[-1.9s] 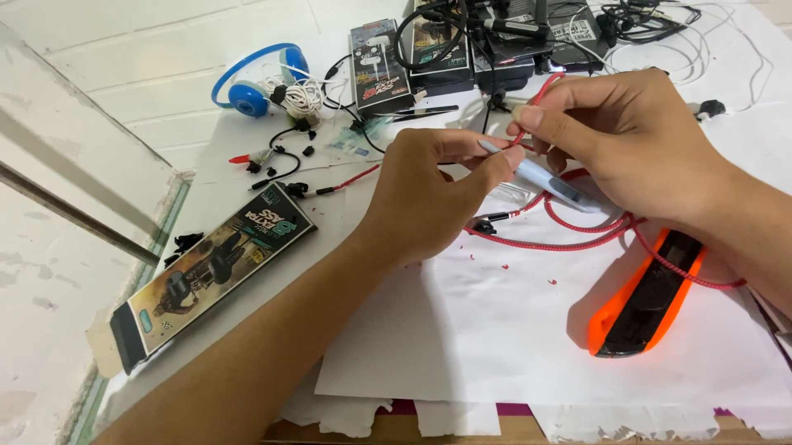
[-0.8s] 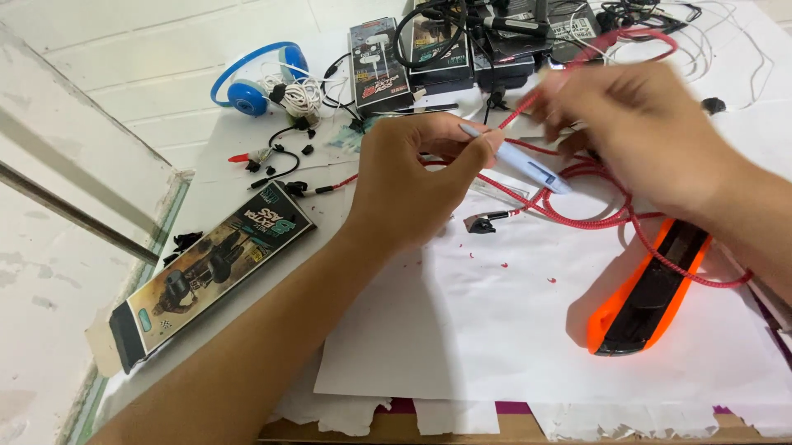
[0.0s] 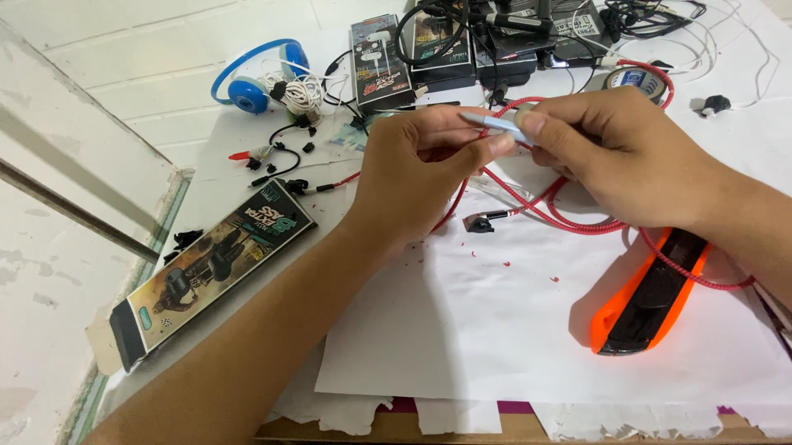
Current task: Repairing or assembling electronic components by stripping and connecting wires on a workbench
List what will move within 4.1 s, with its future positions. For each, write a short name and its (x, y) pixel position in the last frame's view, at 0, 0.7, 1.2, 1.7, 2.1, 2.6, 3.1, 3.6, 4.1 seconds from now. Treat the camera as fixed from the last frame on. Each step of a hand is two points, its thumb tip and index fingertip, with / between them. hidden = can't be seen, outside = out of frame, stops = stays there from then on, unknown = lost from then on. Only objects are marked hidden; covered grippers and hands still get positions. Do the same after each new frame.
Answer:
light blue pen knife: (510, 129) (508, 124) (496, 138) (508, 125) (495, 141) (498, 137) (491, 141) (502, 126) (496, 138)
left hand: (508, 140)/(503, 138) (508, 145)/(503, 133) (504, 149)/(497, 132) (505, 148)/(499, 137) (504, 148)/(501, 132) (501, 151)/(484, 112) (501, 152)/(483, 110) (498, 155)/(481, 108) (497, 160)/(480, 110)
right hand: (527, 118)/(536, 168) (523, 113)/(541, 166) (518, 129)/(500, 161) (518, 121)/(524, 165) (519, 134)/(489, 147) (516, 131)/(525, 174) (517, 134)/(528, 177) (519, 125)/(512, 157) (517, 132)/(502, 142)

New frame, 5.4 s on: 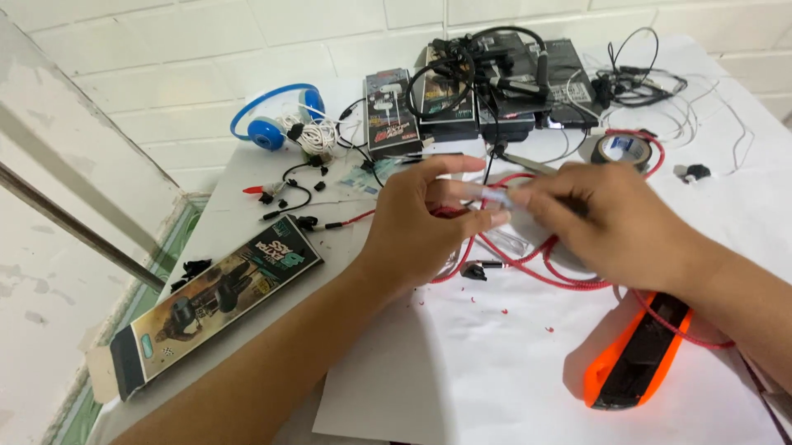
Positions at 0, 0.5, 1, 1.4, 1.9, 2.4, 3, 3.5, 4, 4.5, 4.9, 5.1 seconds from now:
red braided earphone cable: (542, 251) (539, 253) (541, 255) (544, 257) (542, 254) (549, 246) (534, 263) (536, 265) (541, 258) (549, 248) (545, 231) (542, 234)
light blue pen knife: (501, 198) (503, 182) (504, 200) (545, 237) (558, 231) (561, 252) (558, 247) (536, 224) (535, 201) (555, 171) (543, 158) (530, 170)
left hand: (505, 217)/(487, 171) (505, 214)/(488, 172) (497, 190)/(495, 186) (508, 202)/(497, 210) (518, 207)/(510, 219) (517, 216)/(495, 233) (515, 204)/(492, 227) (516, 199)/(494, 217) (512, 190)/(499, 188) (526, 231)/(496, 264) (480, 173)/(447, 215) (470, 182)/(471, 208)
right hand: (519, 197)/(523, 220) (527, 189)/(511, 193) (516, 201)/(515, 232) (520, 180)/(510, 203) (543, 156)/(525, 170) (583, 118)/(565, 136) (533, 225)/(493, 179) (518, 250)/(489, 188) (511, 228)/(502, 212) (530, 191)/(540, 193) (551, 159)/(561, 180) (539, 177)/(529, 180)

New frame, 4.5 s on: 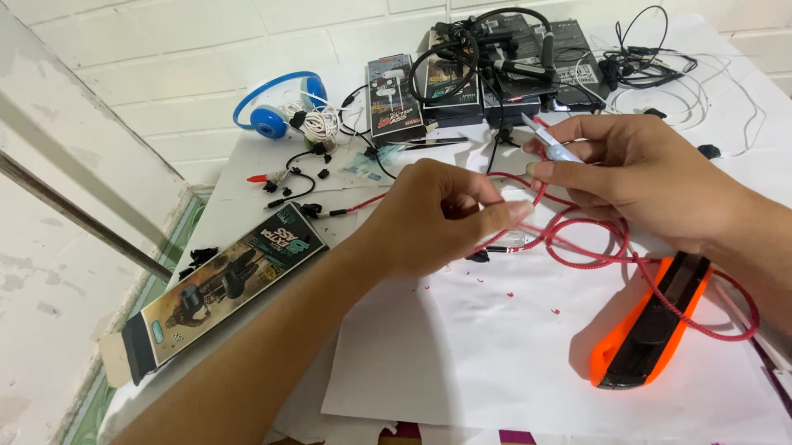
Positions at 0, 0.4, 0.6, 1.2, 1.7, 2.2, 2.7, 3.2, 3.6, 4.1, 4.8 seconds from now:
red braided earphone cable: (551, 225) (547, 209) (544, 212) (536, 235) (537, 232) (540, 230) (524, 241) (511, 243) stops
light blue pen knife: (557, 148) (545, 135) (531, 147) (524, 177) (513, 185) (514, 163) (509, 165) (506, 167) stops
left hand: (528, 208)/(497, 242) (481, 151)/(448, 195) (471, 161)/(473, 189) (498, 170)/(506, 194) (482, 166)/(490, 192) (466, 155)/(484, 180) (480, 167)/(498, 181) (471, 170)/(494, 174) (470, 172)/(493, 179) stops
right hand: (532, 169)/(542, 171) (553, 135)/(563, 157) (541, 153)/(531, 158) (517, 182)/(521, 193) (527, 181)/(522, 219) (532, 174)/(536, 200) (516, 186)/(537, 194) (516, 189)/(532, 190) (514, 190)/(536, 196) stops

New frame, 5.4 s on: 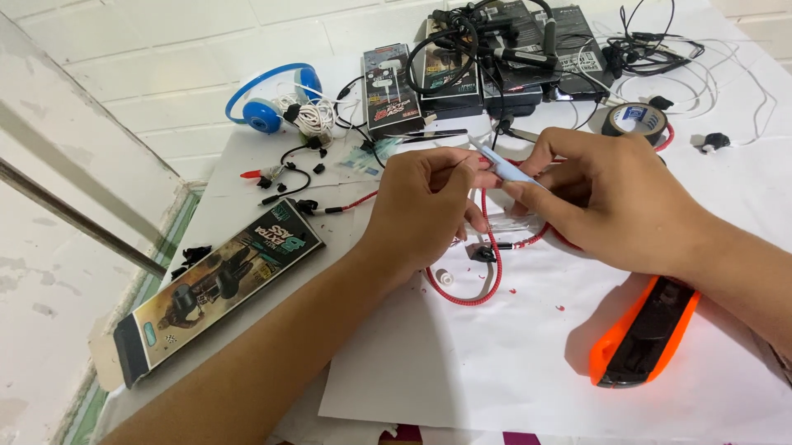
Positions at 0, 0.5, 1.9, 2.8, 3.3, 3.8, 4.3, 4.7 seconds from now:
red braided earphone cable: (510, 244) (547, 185) (543, 150) (542, 151) (533, 155) (503, 155) (505, 155) (521, 154)
light blue pen knife: (509, 171) (548, 152) (615, 90) (618, 84) (611, 99) (606, 98) (617, 101) (669, 48)
orange and black box cutter: (645, 331) (655, 314) (658, 279) stops
left hand: (471, 165)/(493, 173) (432, 135)/(456, 151) (509, 217)/(491, 228) (509, 263)/(500, 229) (481, 150)/(468, 193) (458, 165)/(405, 151) (434, 157)/(411, 157) (472, 154)/(416, 179)
right hand: (515, 191)/(537, 194) (550, 151)/(558, 186) (587, 106)/(615, 166) (591, 106)/(633, 150) (587, 115)/(609, 153) (566, 151)/(591, 148) (586, 155)/(601, 155) (634, 90)/(648, 103)

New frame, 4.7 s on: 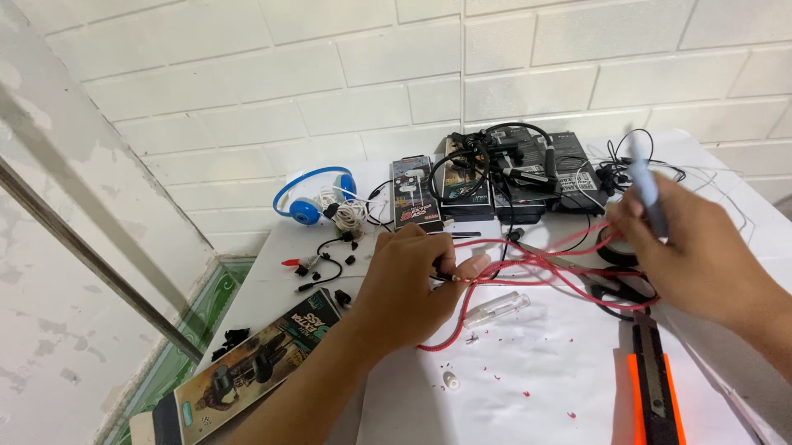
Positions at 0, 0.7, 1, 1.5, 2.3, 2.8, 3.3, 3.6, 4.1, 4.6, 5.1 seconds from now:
red braided earphone cable: (526, 263) (520, 278) (516, 282) (524, 285) (535, 291) (486, 240) (397, 276) (451, 255) (470, 241) (440, 243) (432, 239)
light blue pen knife: (645, 185) (611, 207) (566, 241) (606, 207) (561, 203) (608, 185) (578, 236) (582, 221) (577, 234) (582, 223) (632, 186)
left hand: (484, 263)/(436, 282) (456, 260)/(443, 257) (470, 256)/(441, 250) (455, 250)/(432, 259) (537, 321)/(528, 291) (430, 203)/(448, 224) (371, 206)/(372, 218) (461, 249)/(438, 224) (459, 244)/(474, 250) (413, 238)/(407, 260) (437, 251)/(443, 246)
right hand: (620, 214)/(633, 226) (566, 264)/(598, 257) (546, 308)/(569, 278) (569, 248)/(607, 251) (521, 249)/(560, 252) (561, 214)/(593, 233) (566, 289)/(584, 279) (562, 268)/(587, 269) (552, 277)/(586, 274) (556, 265)/(589, 268) (598, 225)/(620, 224)

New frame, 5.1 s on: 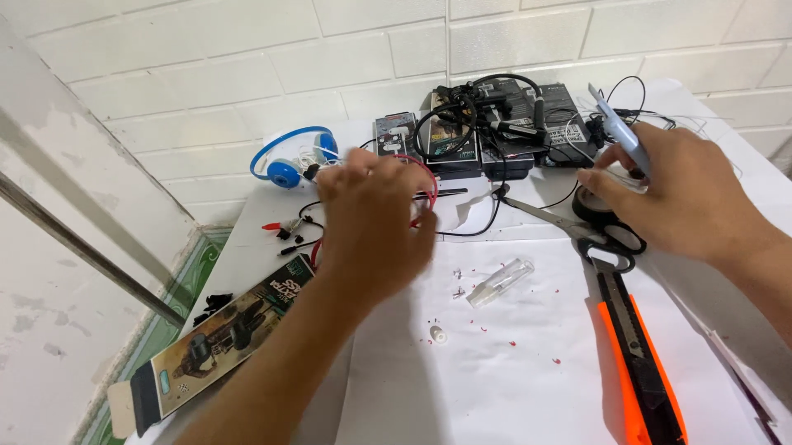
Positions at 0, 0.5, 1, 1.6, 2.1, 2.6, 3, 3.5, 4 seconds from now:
red braided earphone cable: (415, 192) (352, 222) (350, 218) (343, 204) (386, 172) (393, 176) (355, 193) (314, 232) (314, 232)
light blue pen knife: (622, 133) (611, 146) (625, 136) (628, 117) (564, 162) (492, 155) (556, 79) (607, 80) (619, 84)
black neckband earphones: (479, 119) (479, 119) (479, 119) (479, 119) (479, 119) (483, 115) (478, 116) (479, 117) (487, 96)
left hand: (421, 207)/(427, 202) (454, 234)/(452, 238) (462, 243)/(450, 240) (437, 178)/(434, 197) (421, 250)/(402, 207) (419, 222)/(400, 211) (357, 181)/(344, 188) (444, 231)/(447, 183) (412, 54)/(432, 82)
right hand: (586, 176)/(608, 175) (582, 199)/(601, 186) (599, 187)/(629, 181) (589, 175)/(627, 159) (547, 204)/(565, 192) (472, 210)/(497, 190) (517, 128)/(526, 122) (564, 99)/(576, 103) (568, 100)/(570, 112)

